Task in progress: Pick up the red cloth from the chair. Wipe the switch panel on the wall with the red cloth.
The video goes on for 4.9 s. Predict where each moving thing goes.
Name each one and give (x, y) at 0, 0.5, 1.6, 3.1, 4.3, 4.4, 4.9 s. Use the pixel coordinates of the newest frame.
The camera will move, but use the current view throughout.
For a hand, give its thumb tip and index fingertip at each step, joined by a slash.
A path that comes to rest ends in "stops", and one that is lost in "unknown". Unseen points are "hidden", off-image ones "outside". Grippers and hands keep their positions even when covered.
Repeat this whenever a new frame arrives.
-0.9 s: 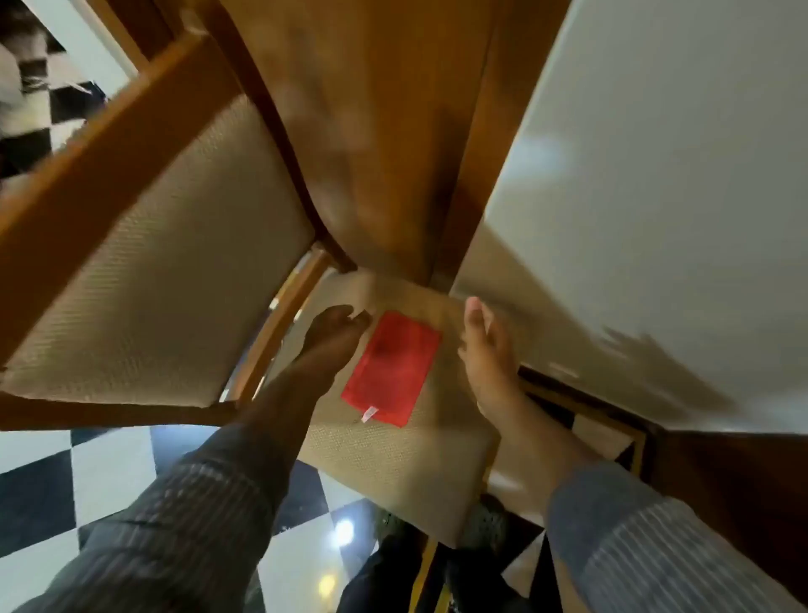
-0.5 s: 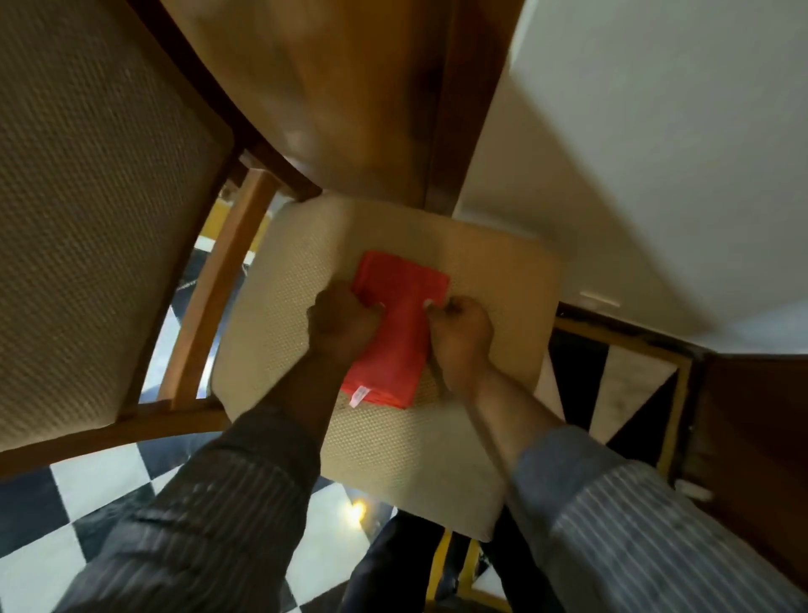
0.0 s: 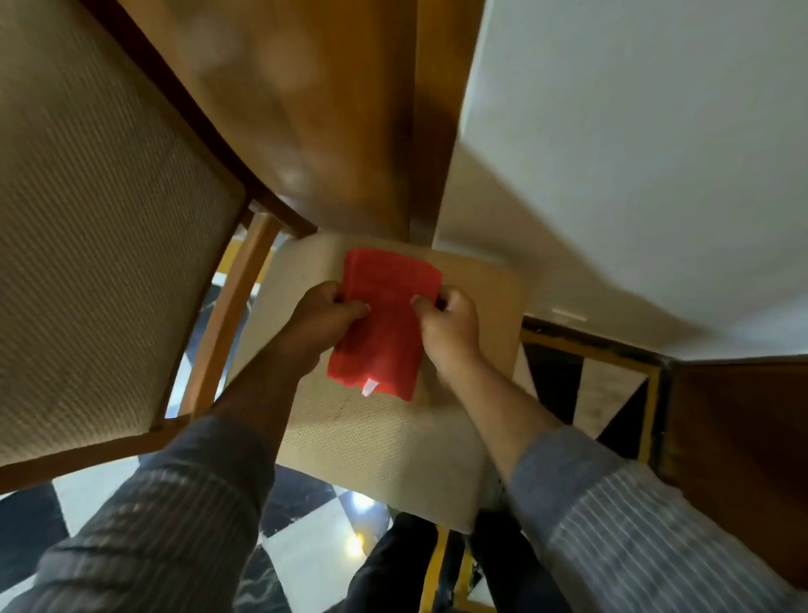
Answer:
red folded cloth: (385, 324) (787, 68) hidden hidden hidden hidden hidden
left hand: (366, 305)/(367, 297) (578, 14)/(605, 18) unknown
right hand: (415, 294)/(414, 300) outside unknown

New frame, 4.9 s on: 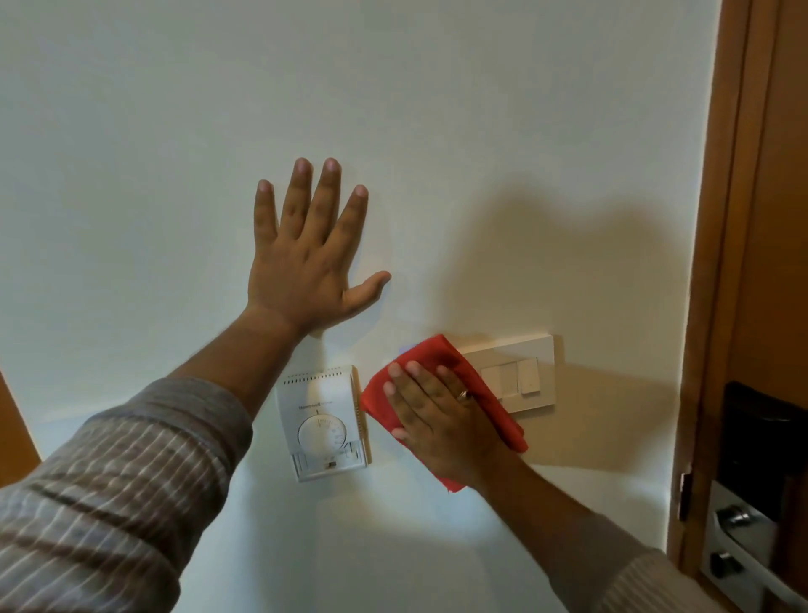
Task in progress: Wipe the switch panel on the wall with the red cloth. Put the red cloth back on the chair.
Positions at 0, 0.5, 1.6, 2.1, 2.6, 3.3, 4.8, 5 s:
red folded cloth: (443, 404) (438, 430) (457, 423) (464, 435) (454, 438) (455, 431) outside outside
left hand: (383, 266)/(352, 178) (384, 267)/(353, 179) (386, 266)/(354, 180) (386, 266)/(354, 180) (385, 267)/(354, 180) (382, 270)/(350, 187) (360, 558)/(373, 536) outside
right hand: (392, 419)/(389, 375) (396, 410)/(442, 369) (411, 423)/(424, 375) (417, 444)/(411, 402) (409, 439)/(425, 389) (412, 434)/(402, 398) (374, 610)/(371, 596) outside

